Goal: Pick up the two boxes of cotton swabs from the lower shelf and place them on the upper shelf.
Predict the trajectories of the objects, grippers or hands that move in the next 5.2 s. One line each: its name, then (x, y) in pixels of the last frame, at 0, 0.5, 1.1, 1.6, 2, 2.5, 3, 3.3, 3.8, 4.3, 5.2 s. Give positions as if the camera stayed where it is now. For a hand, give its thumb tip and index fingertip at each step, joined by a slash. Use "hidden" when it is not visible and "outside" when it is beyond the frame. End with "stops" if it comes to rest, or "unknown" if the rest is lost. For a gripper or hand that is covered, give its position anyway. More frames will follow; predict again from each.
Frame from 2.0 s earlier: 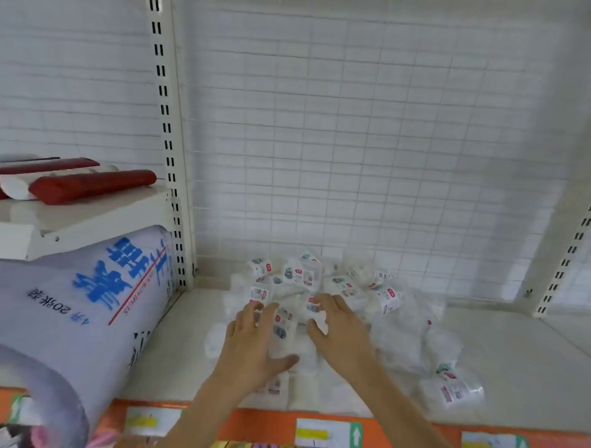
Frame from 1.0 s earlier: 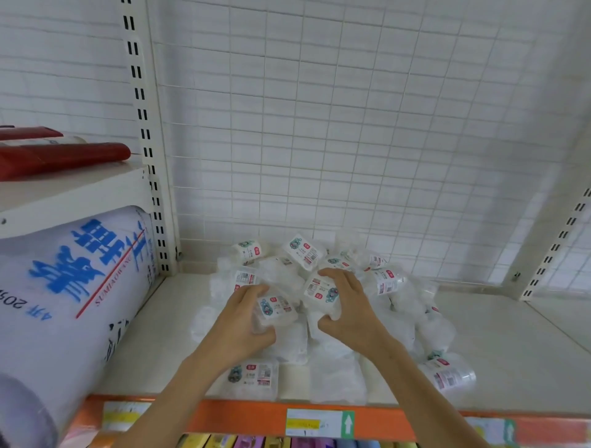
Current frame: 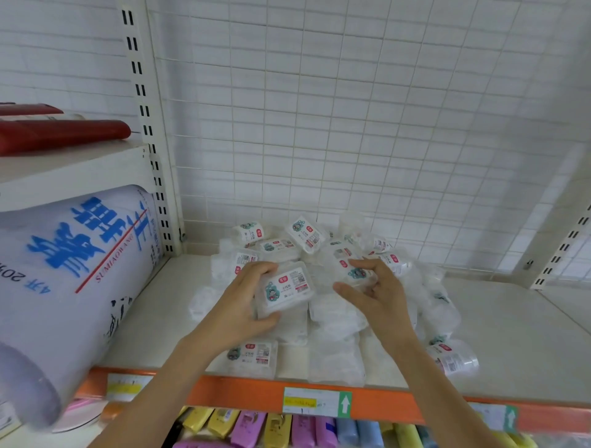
clear cotton swab box: (285, 288) (288, 277) (321, 286) (518, 366) outside outside outside outside (567, 289) stops
clear cotton swab box: (355, 273) (352, 259) (392, 278) outside outside outside outside outside outside outside outside
left hand: (280, 314)/(280, 267) (288, 305)/(287, 253) (319, 313)/(322, 265) (541, 409)/(513, 335) outside outside outside outside (573, 300)/(559, 291) (565, 298)/(555, 290) outside
right hand: (330, 286)/(347, 264) (355, 250)/(351, 249) (403, 275)/(389, 254) outside outside outside outside outside outside outside outside

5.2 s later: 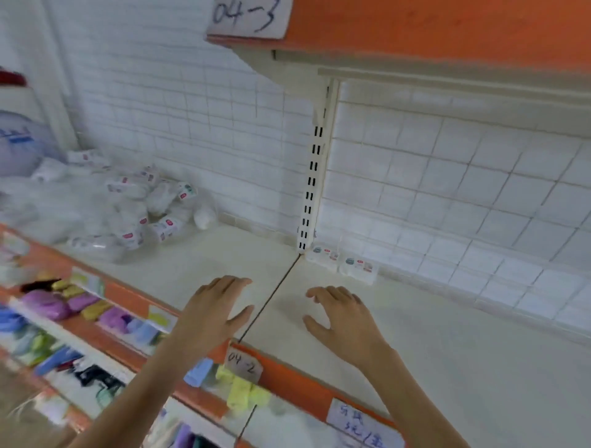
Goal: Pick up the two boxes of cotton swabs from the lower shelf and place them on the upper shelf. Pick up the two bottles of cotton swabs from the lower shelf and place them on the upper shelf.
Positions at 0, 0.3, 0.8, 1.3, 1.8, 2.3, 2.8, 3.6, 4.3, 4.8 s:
clear cotton swab bottle: hidden hidden hidden hidden hidden hidden (138, 156) (112, 141) (92, 145) (87, 151)
clear cotton swab bottle: hidden hidden hidden hidden hidden hidden (129, 159) (121, 142) (111, 148) (112, 169)
left hand: (250, 307)/(248, 290) outside/(83, 428) outside outside (12, 172)/(38, 171) (124, 168)/(137, 154) (133, 157)/(147, 144) (106, 122)/(119, 129) (95, 124)/(103, 130) (87, 132)/(105, 140)
right hand: (306, 314)/(305, 292) (146, 419)/(147, 390) outside outside (93, 169)/(88, 159) (110, 189)/(121, 165) (121, 166)/(134, 156) (111, 143)/(133, 134) (113, 133)/(115, 134) (104, 155)/(129, 157)

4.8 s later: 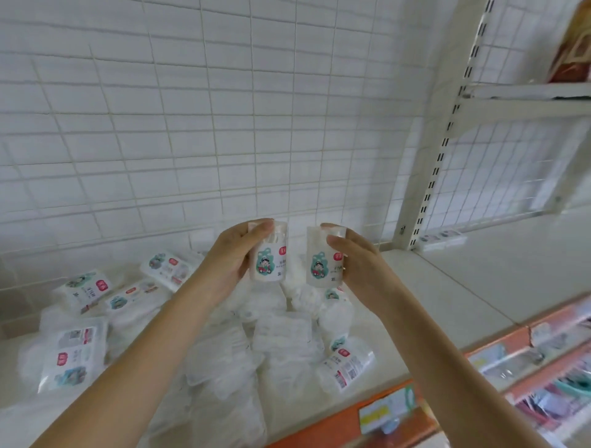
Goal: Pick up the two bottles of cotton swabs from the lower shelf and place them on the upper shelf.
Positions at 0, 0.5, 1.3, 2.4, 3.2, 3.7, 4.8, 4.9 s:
clear cotton swab bottle: (269, 251) (500, 318) outside (575, 218) (557, 206) (546, 208) outside outside
clear cotton swab bottle: (325, 256) outside outside outside (557, 207) (554, 206) outside outside
left hand: (276, 223)/(281, 225) (502, 283)/(511, 296) outside (562, 210)/(538, 208) (544, 209)/(514, 206) (529, 212)/(508, 207) outside outside
right hand: (327, 241)/(317, 232) outside/(569, 308) outside outside/(573, 206) (536, 213)/(526, 202) (534, 213)/(526, 201) outside outside

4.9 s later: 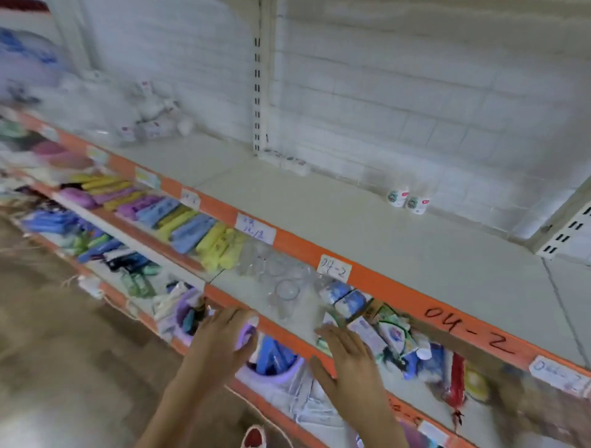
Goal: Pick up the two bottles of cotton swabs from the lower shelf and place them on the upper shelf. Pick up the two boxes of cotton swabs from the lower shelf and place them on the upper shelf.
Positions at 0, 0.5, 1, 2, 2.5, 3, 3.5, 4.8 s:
clear cotton swab box: hidden hidden hidden outside (30, 91) (27, 86) (15, 80) (36, 124)
clear cotton swab box: hidden hidden hidden hidden (55, 97) (54, 90) (56, 94) (37, 156)
left hand: (253, 335)/(254, 321) outside outside outside/(2, 91) (31, 101)/(42, 88) (34, 81)/(37, 86) (21, 82)/(34, 84) (37, 137)/(66, 123)
right hand: (310, 358)/(310, 339) (69, 397)/(74, 362) outside (28, 91)/(30, 83) (50, 100)/(58, 87) (55, 82)/(56, 82) (49, 101)/(60, 83) (34, 165)/(49, 142)

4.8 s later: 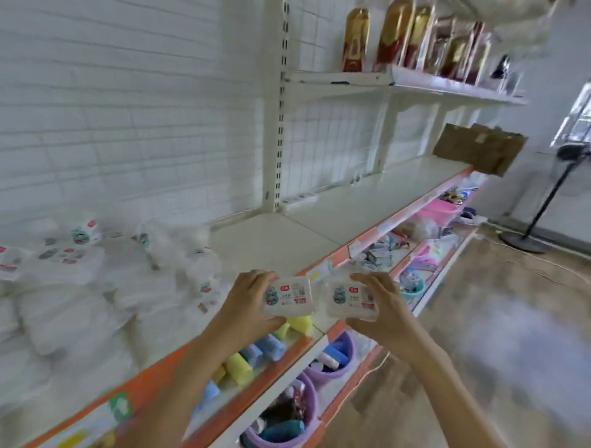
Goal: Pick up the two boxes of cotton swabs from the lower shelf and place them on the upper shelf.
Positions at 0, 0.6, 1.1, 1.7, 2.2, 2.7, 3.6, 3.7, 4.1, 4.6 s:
clear cotton swab box: (288, 297) (430, 286) (443, 233) (355, 192) (328, 192) (320, 192) stops
clear cotton swab box: (352, 299) (494, 310) (481, 244) (386, 191) (339, 189) (331, 188) stops
left hand: (286, 318)/(280, 274) (428, 299)/(420, 266) (444, 241)/(437, 219) (362, 198)/(348, 184) (333, 195)/(319, 185) (322, 198)/(314, 192) (325, 199)/(318, 192) (324, 202)/(319, 194) (347, 181)/(335, 177) (425, 239)/(408, 244)
right hand: (345, 319)/(349, 274) (490, 330)/(490, 293) (477, 254)/(479, 230) (387, 199)/(382, 183) (345, 193)/(336, 180) (337, 190)/(330, 183) (341, 189)/(332, 182) (340, 190)/(332, 182) (360, 178)/(352, 173) (433, 230)/(421, 229)

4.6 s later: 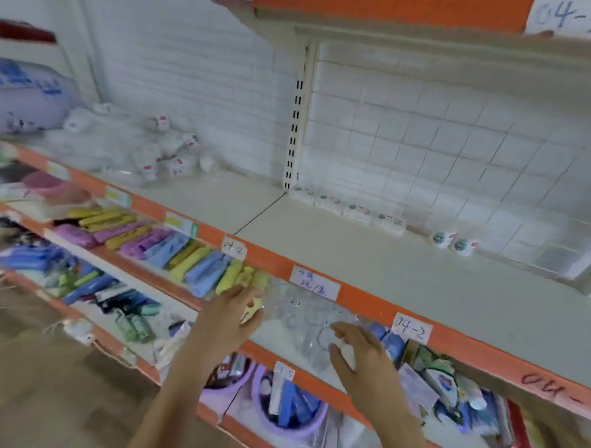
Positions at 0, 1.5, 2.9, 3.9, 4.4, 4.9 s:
clear cotton swab box: hidden outside (58, 102) (33, 95) (45, 156) (42, 261)
clear cotton swab box: hidden (24, 82) (71, 91) (62, 110) (31, 190) outside
left hand: (263, 310)/(262, 299) outside (81, 128)/(82, 110) (60, 126)/(70, 106) (58, 177)/(89, 172) (68, 283)/(89, 267)
right hand: (331, 345)/(328, 327) (22, 200)/(22, 196) (94, 112)/(98, 93) (86, 139)/(93, 112) (39, 209)/(67, 199) outside

